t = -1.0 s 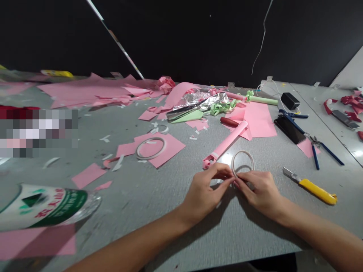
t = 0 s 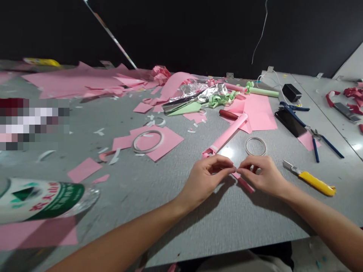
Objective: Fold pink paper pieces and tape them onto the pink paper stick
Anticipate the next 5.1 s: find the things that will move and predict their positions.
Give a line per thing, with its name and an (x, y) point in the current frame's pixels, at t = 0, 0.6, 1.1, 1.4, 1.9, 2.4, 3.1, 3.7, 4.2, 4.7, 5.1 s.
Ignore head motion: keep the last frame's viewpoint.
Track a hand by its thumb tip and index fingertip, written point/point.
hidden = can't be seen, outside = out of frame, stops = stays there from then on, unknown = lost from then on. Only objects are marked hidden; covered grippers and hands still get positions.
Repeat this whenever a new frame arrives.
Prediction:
narrow pink paper strip: (243, 182) (243, 183) (236, 173) (236, 166) (232, 168) (235, 174) (235, 176) (235, 177) (235, 177) (235, 177) (239, 184)
left hand: (236, 169)/(234, 168) (238, 180)/(238, 181) (237, 174)/(238, 180) (232, 169)/(229, 184) (237, 168)/(233, 182) (238, 176)/(239, 187) (238, 177)/(241, 185) (239, 178)/(240, 186) (239, 177)/(239, 186) (239, 176)/(239, 186) (237, 174)/(237, 177)
right hand: (237, 170)/(237, 175) (244, 162)/(245, 160) (242, 171)/(240, 165) (244, 164)/(248, 154) (244, 167)/(247, 170) (242, 175)/(244, 181) (242, 177)/(245, 183) (242, 179)/(246, 183) (239, 176)/(240, 181) (236, 174)/(240, 181) (229, 181)/(235, 178)

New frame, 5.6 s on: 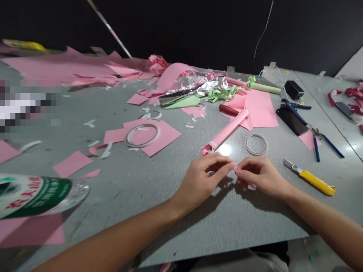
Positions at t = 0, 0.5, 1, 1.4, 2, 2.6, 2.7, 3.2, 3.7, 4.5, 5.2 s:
narrow pink paper strip: (243, 177) (237, 175) (234, 174) (240, 183) (240, 183) (240, 183) (239, 183) (240, 182) (239, 182) (243, 179) (271, 138)
pink paper stick with looped end: (227, 131) (227, 131) (227, 131) (227, 131) (227, 131) (227, 131) (227, 131) (227, 131) (227, 131) (227, 131) (240, 124)
left hand: (231, 164)/(232, 170) (230, 170)/(234, 171) (231, 170)/(234, 175) (231, 171)/(236, 173) (232, 173)/(236, 176) (232, 172)/(235, 176) (232, 172)/(235, 176) (231, 171)/(231, 176) (225, 168)/(225, 175) (232, 168)/(235, 170) (241, 128)/(240, 125)
right hand: (233, 172)/(235, 178) (233, 176)/(230, 182) (234, 178)/(227, 183) (234, 174)/(232, 185) (236, 177)/(235, 191) (236, 177)/(235, 192) (235, 178)/(235, 193) (235, 175)/(232, 185) (233, 174)/(233, 187) (234, 169)/(234, 178) (272, 131)/(270, 132)

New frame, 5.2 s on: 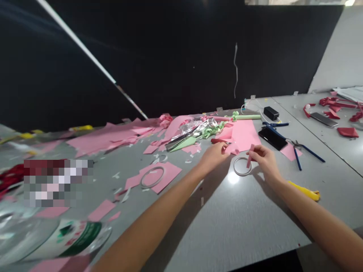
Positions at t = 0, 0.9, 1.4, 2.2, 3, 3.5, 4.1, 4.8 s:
narrow pink paper strip: (250, 156) (234, 176) (237, 172) (228, 181) (227, 174) (223, 180) (221, 188) (220, 197)
pink paper stick with looped end: (229, 150) (194, 166) (199, 169) (200, 164) (194, 169) (193, 170) (197, 172) (195, 174)
left hand: (229, 153)/(229, 150) (178, 150)/(182, 147) (178, 153)/(183, 150) (181, 152)/(188, 155) (218, 176)/(215, 183) (217, 179)/(216, 181) (218, 183)/(215, 174) (215, 182)/(216, 172)
right hand: (248, 151)/(249, 152) (237, 165)/(241, 168) (237, 164)/(242, 167) (232, 177)/(236, 178) (230, 170)/(235, 173) (224, 179)/(231, 184) (224, 190)/(225, 192) (226, 199)/(220, 200)

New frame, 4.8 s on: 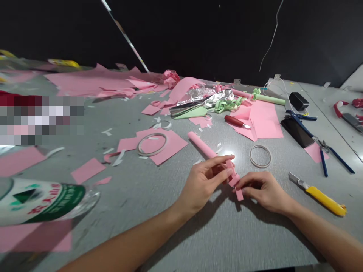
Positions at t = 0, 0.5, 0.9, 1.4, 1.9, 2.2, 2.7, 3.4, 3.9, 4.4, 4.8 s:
narrow pink paper strip: (237, 189) (237, 190) (249, 189) (241, 180) (240, 204) (240, 205) (242, 203) (244, 193) (239, 198) (244, 187) (243, 188)
pink paper stick with looped end: (212, 156) (212, 157) (216, 160) (218, 154) (220, 155) (220, 155) (218, 158) (218, 155) (214, 154) (219, 153) (216, 155)
left hand: (233, 171)/(235, 159) (233, 172)/(235, 158) (231, 169)/(235, 155) (232, 169)/(237, 167) (241, 181)/(249, 183) (241, 182)/(248, 186) (242, 182)/(248, 183) (244, 174)/(245, 178) (232, 177)/(241, 177) (243, 169)/(245, 172) (241, 171)/(244, 172)
right hand: (240, 191)/(234, 192) (239, 193)/(235, 194) (255, 186)/(248, 194) (255, 191)/(243, 198) (232, 190)/(235, 194) (233, 189)/(236, 196) (235, 186)/(238, 191) (237, 180)/(238, 183) (230, 179)/(232, 187) (238, 174)/(236, 182) (237, 176)/(235, 182)

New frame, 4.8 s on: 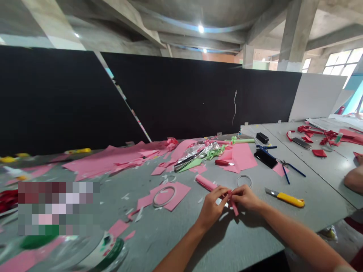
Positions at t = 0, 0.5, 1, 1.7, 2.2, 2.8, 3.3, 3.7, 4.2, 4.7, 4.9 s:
narrow pink paper strip: (234, 206) (233, 202) (233, 200) (231, 197) (231, 196) (227, 188) (227, 191) (229, 195) (232, 197) stops
left hand: (230, 193)/(232, 194) (232, 193)/(233, 194) (231, 191)/(233, 192) (231, 190)/(232, 192) (231, 191)/(233, 193) (229, 189)/(229, 188) (229, 186)/(229, 191) (229, 189)/(233, 190) (226, 194)/(233, 197) (230, 196)/(231, 199) (231, 198)/(229, 199)
right hand: (229, 199)/(229, 205) (230, 197)/(228, 204) (229, 197)/(228, 201) (229, 196)/(228, 199) (229, 196)/(229, 200) (231, 192)/(228, 189) (231, 201)/(228, 199) (233, 198)/(232, 198) (237, 197)/(234, 201) (234, 197)/(234, 202) (232, 200)/(233, 203)

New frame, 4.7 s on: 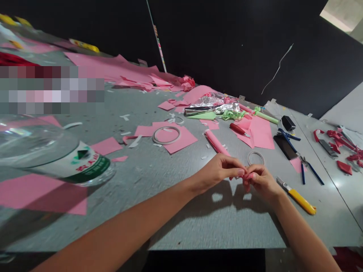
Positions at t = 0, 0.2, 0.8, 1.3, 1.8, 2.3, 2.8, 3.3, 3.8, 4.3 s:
narrow pink paper strip: (247, 177) (246, 178) (243, 177) (242, 177) (240, 175) (245, 172) (255, 163) (254, 168) (252, 166) (248, 169)
left hand: (247, 173)/(245, 176) (246, 176)/(241, 175) (242, 173)/(246, 173) (241, 173)/(244, 175) (242, 173)/(245, 172) (238, 159)/(240, 156) (244, 174)/(244, 172) (243, 164)/(242, 166) (241, 160)/(239, 159) (242, 165)/(243, 166)
right hand: (250, 176)/(244, 179) (245, 177)/(243, 180) (242, 179)/(241, 180) (240, 177)/(240, 181) (238, 176)/(237, 177) (254, 172)/(249, 170) (264, 159)/(263, 159) (264, 162)/(264, 162) (261, 164)/(258, 163) (252, 166)/(246, 170)

